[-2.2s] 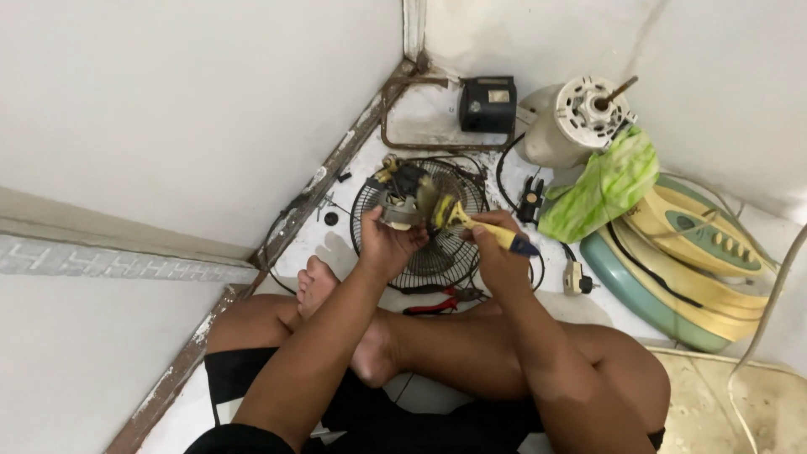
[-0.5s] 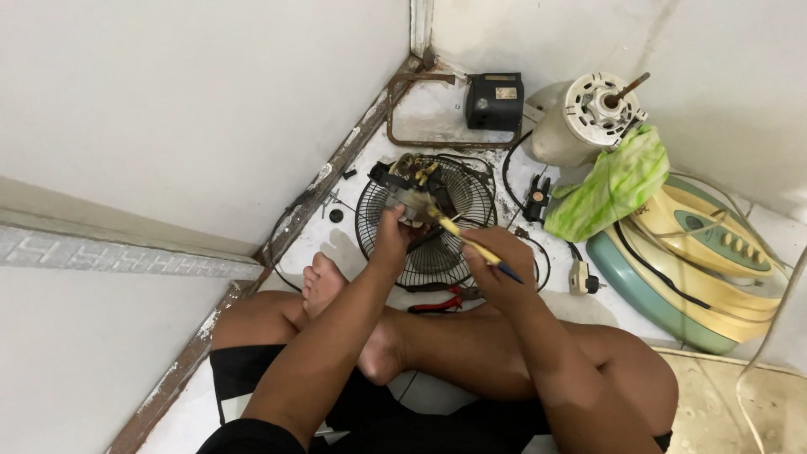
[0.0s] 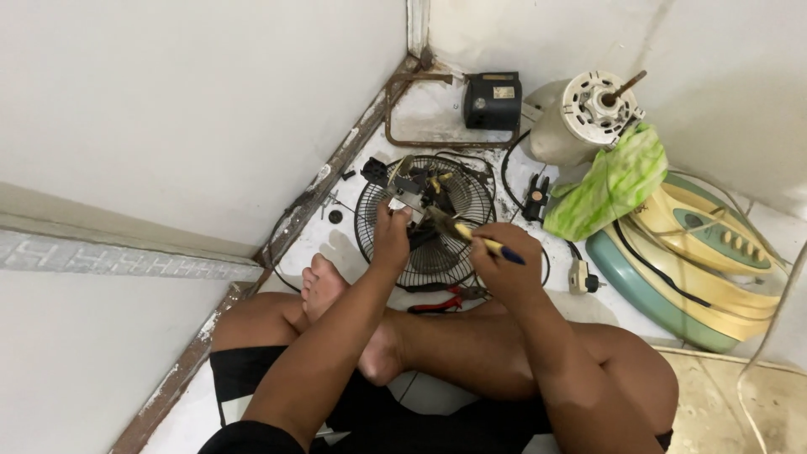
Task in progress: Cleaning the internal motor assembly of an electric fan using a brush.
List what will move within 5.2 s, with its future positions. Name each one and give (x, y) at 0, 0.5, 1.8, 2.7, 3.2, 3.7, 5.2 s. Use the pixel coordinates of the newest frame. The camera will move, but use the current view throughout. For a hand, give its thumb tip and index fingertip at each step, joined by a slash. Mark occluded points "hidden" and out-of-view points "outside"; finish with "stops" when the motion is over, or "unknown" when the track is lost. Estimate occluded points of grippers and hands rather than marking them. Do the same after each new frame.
yellow paintbrush with blue tip: (469, 235) (495, 227) (538, 199) (532, 201) (494, 207) (488, 216) (515, 225)
small metal fan motor assembly with wires: (411, 199) (407, 201) (428, 214) (432, 212) (422, 210) stops
left hand: (404, 209)/(399, 197) (387, 205)/(412, 204) (439, 240)/(430, 212) (429, 233)/(409, 195) (427, 229)/(404, 196) stops
right hand: (475, 237)/(473, 232) (506, 231)/(499, 225) (553, 210)/(552, 200) (542, 219)/(540, 207) (509, 229)/(507, 211) (504, 235)/(500, 221) (540, 229)/(524, 219)

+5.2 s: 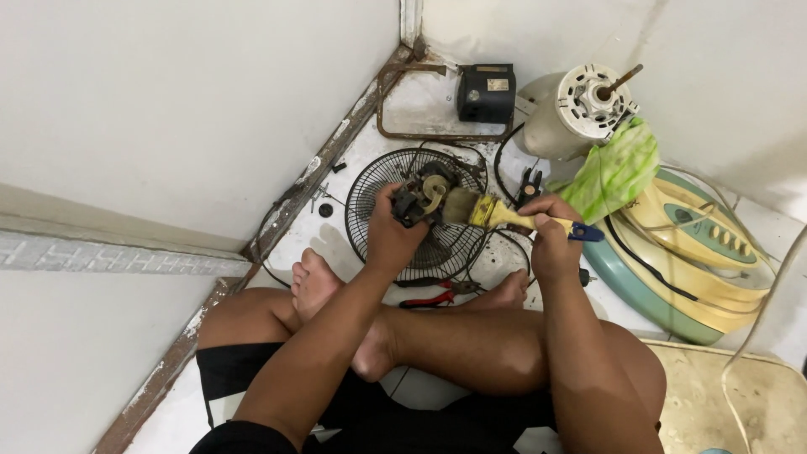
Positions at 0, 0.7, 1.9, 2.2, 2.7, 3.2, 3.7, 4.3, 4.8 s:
yellow paintbrush with blue tip: (517, 219) (474, 232) (483, 216) (480, 216) (476, 213) (479, 217) (492, 219) stops
small metal fan motor assembly with wires: (422, 198) (435, 205) (443, 210) stops
left hand: (427, 220)/(402, 187) (430, 227)/(409, 189) (437, 229)/(418, 198) (437, 230)/(419, 197) (437, 230)/(418, 197) (431, 230)/(418, 196) (436, 229)/(411, 193) (436, 234)/(418, 194) (437, 236)/(419, 194)
right hand: (543, 224)/(526, 213) (451, 228)/(469, 196) (452, 212)/(482, 203) (452, 212)/(477, 195) (451, 211)/(478, 196) (453, 211)/(476, 191) (468, 209)/(473, 194) (481, 208)/(479, 198) (475, 213)/(480, 197)

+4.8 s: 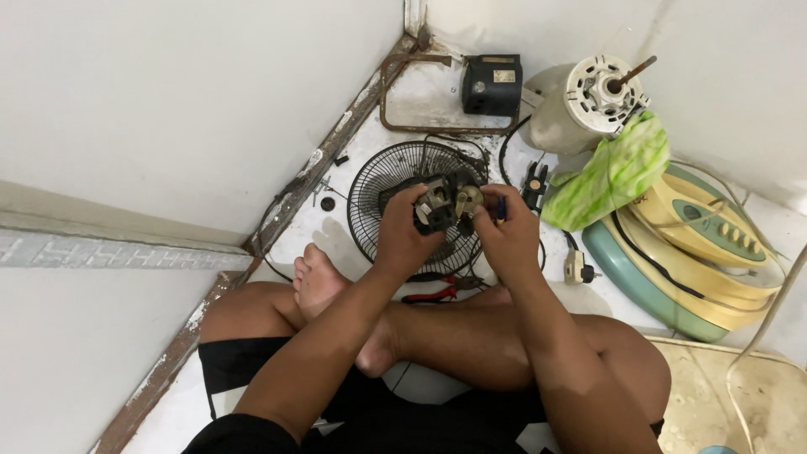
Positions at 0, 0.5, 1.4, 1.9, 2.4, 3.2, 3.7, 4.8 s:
yellow paintbrush with blue tip: (501, 212) (502, 209) (508, 239) (489, 241) (481, 243) (531, 203) (516, 213) (522, 199)
small metal fan motor assembly with wires: (446, 203) (450, 206) (442, 198) (439, 197) (442, 199) (431, 190) (432, 194) (438, 198)
left hand: (440, 230)/(423, 187) (442, 235)/(428, 189) (439, 221)/(419, 185) (440, 220)/(417, 185) (444, 221)/(417, 184) (431, 213)/(407, 177) (430, 217)/(412, 178) (434, 221)/(422, 181)
right hand: (479, 208)/(485, 191) (483, 202)/(491, 191) (461, 233)/(456, 208) (453, 223)/(457, 208) (458, 212)/(475, 221) (579, 185)/(557, 189) (515, 201)/(522, 201) (511, 190)/(513, 186)

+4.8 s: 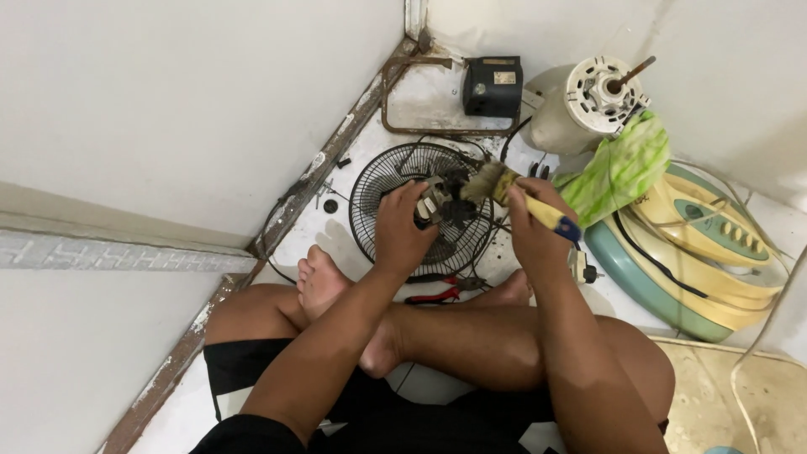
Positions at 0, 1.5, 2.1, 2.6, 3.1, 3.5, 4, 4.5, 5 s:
yellow paintbrush with blue tip: (523, 201) (517, 200) (553, 194) (537, 200) (520, 208) (516, 206) (523, 199) (537, 202) (512, 210)
left hand: (435, 223)/(424, 184) (441, 216)/(429, 193) (446, 217)/(415, 193) (449, 224)/(420, 198) (452, 227)/(425, 200) stops
right hand: (512, 192)/(515, 188) (510, 192)/(507, 175) (547, 190)/(543, 170) (522, 200)/(521, 183) (515, 204)/(516, 181) (509, 203)/(511, 178) (511, 197)/(516, 173) (524, 196)/(523, 175) (504, 208)/(505, 197)

